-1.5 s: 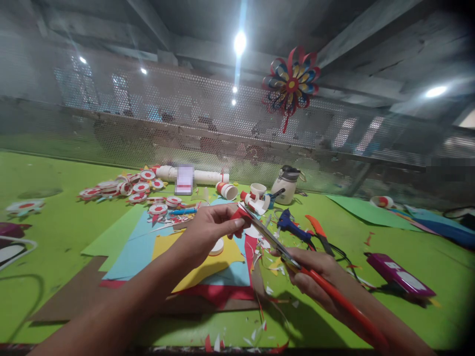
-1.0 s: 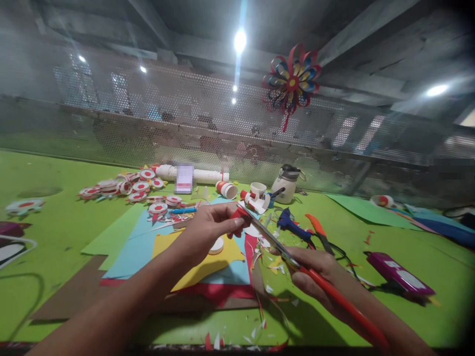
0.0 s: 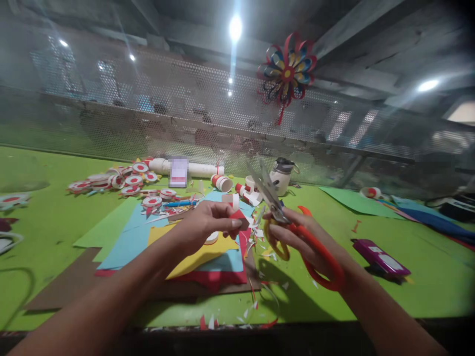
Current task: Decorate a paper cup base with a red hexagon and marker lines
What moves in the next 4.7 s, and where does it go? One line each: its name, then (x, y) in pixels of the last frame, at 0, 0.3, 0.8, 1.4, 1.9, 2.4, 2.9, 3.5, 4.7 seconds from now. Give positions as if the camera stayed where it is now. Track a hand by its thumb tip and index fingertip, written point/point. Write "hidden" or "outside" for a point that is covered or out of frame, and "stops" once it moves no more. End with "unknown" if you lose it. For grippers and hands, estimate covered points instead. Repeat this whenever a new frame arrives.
scissors with orange and yellow handles: (285, 222) (262, 220) (266, 214) (273, 212) (272, 213) (272, 250) (275, 254) stops
small red paper piece: (239, 219) (243, 230) (242, 222) (246, 209) (244, 209) (234, 198) (235, 201) stops
left hand: (243, 225)/(239, 230) (246, 241)/(245, 245) (247, 230)/(248, 235) (248, 218)/(246, 222) (245, 216)/(240, 222) (236, 205)/(230, 212) (238, 209)/(234, 212) stops
right hand: (270, 228)/(264, 225) (246, 238)/(239, 216) (250, 226)/(242, 203) (252, 215)/(254, 194) (252, 213)/(254, 194) (270, 254)/(253, 255) (268, 260)/(254, 259) (265, 261)/(254, 261) (264, 260)/(255, 265)

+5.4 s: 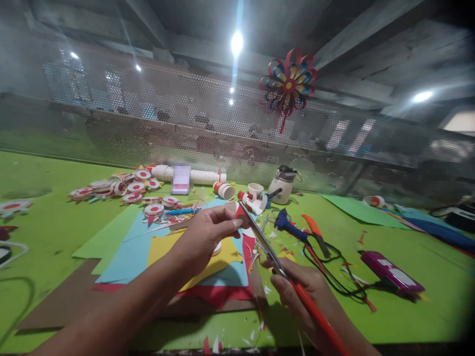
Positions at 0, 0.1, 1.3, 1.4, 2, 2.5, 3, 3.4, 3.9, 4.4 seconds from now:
scissors with orange and yellow handles: (283, 271) (285, 263) (283, 223) (285, 224) (277, 224) (258, 247) (265, 251) stops
small red paper piece: (243, 216) (242, 217) (259, 232) (259, 231) (243, 216) (230, 204) (232, 206) stops
left hand: (246, 222)/(239, 225) (246, 222)/(238, 227) (260, 238)/(261, 238) (262, 235)/(260, 238) (246, 219)/(242, 226) (233, 205)/(229, 211) (236, 208)/(233, 213) stops
right hand: (270, 273)/(268, 288) (275, 265)/(267, 272) (263, 229)/(262, 212) (262, 230)/(263, 212) (262, 224)/(258, 215) (257, 251)/(240, 249) (263, 258)/(244, 251) (264, 258)/(246, 253) (261, 260)/(246, 251) (260, 260)/(245, 251)

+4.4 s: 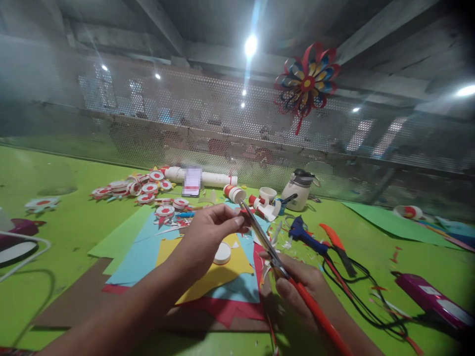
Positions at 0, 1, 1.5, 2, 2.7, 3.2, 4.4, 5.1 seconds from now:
scissors with orange and yellow handles: (281, 270) (283, 270) (283, 271) (283, 271) (296, 256) (289, 254) (285, 266) (286, 271)
small red paper piece: (245, 217) (245, 217) (245, 217) (246, 218) (251, 227) (264, 263) (243, 219) (243, 220)
left hand: (248, 218)/(246, 223) (248, 219)/(245, 223) (248, 219)/(245, 223) (249, 220)/(245, 224) (257, 231)/(250, 238) (275, 273)/(270, 275) (246, 219)/(243, 226) (245, 225)/(240, 229)
right hand: (275, 279)/(257, 266) (276, 280)/(256, 261) (278, 277)/(258, 272) (277, 276)/(263, 278) (279, 256)/(273, 250) (270, 262)/(264, 243) (285, 277)/(262, 262) (281, 285)/(273, 288)

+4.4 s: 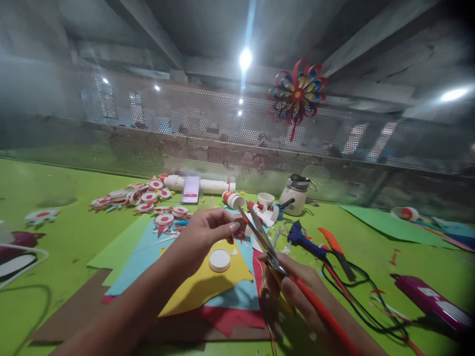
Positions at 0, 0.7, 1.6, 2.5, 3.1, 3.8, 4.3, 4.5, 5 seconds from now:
scissors with orange and yellow handles: (281, 269) (283, 275) (283, 275) (282, 275) (282, 275) (277, 264) (272, 257) (274, 254) (281, 247)
small red paper piece: (240, 224) (239, 226) (239, 226) (239, 226) (240, 226) (242, 226) (227, 237) (229, 238) (234, 239)
left hand: (242, 225)/(239, 231) (242, 231)/(237, 235) (242, 232)/(237, 236) (242, 232)/(237, 236) (243, 233)/(239, 236) (243, 232)/(239, 237) (230, 236)/(224, 239) (232, 242)/(227, 241) (236, 244)/(234, 238)
right hand: (280, 280)/(259, 266) (277, 288)/(271, 292) (273, 287)/(269, 295) (274, 283)/(267, 292) (274, 283)/(257, 279) (264, 266)/(263, 265) (263, 262)/(263, 254) (267, 254)/(268, 247) (276, 247)/(280, 242)

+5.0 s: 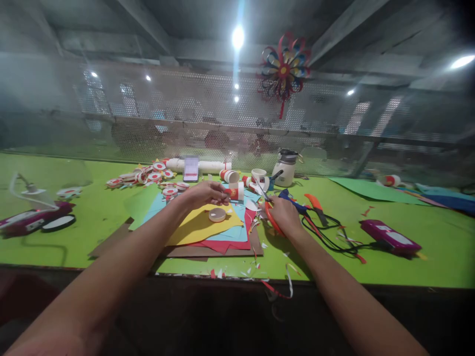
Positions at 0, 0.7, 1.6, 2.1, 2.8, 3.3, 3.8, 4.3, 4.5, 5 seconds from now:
small red paper piece: (227, 196) (239, 209) (247, 210) (247, 210) (250, 206) stops
left hand: (228, 199)/(227, 196) (240, 212)/(239, 209) (238, 220)/(237, 217) (235, 255)/(235, 257) (230, 255)/(231, 263) (235, 242)/(227, 246) (250, 206)/(248, 208) (245, 206)/(244, 208) (246, 206)/(247, 209) (246, 208)/(246, 212)
right hand: (264, 205)/(268, 202) (258, 204)/(259, 205) (248, 211)/(251, 215) (248, 211)/(253, 214) (252, 203)/(251, 208) (248, 207)/(251, 212) (249, 206)/(249, 210) (250, 203)/(249, 212) (246, 209)/(247, 215) (249, 205)/(251, 211)

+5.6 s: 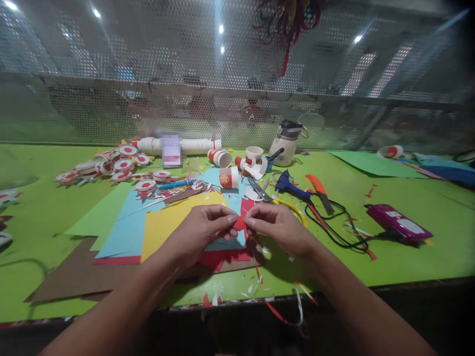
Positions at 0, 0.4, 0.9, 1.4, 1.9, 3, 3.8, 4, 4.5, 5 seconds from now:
scissors with orange and yellow handles: (267, 200) (267, 200) (267, 200) (267, 200) (267, 200) (267, 200) (267, 200) (267, 200) (271, 204) (305, 200)
small red paper piece: (240, 223) (235, 208) (236, 174) (237, 186) (233, 187) (232, 191) (235, 192) (224, 184) (199, 173) (195, 174)
left hand: (243, 220)/(239, 224) (237, 203)/(236, 209) (228, 173)/(232, 174) (233, 186)/(235, 190) (220, 181)/(232, 191) (230, 191)/(229, 197) (236, 194)/(236, 198) (226, 184)/(224, 192) (200, 168)/(199, 174) (199, 168)/(195, 181)
right hand: (244, 222)/(248, 229) (238, 213)/(242, 220) (245, 186)/(245, 196) (242, 193)/(243, 202) (238, 194)/(238, 200) (244, 190)/(242, 201) (238, 192)/(240, 202) (257, 187)/(255, 194) (278, 217)/(269, 198) (293, 209)/(288, 195)

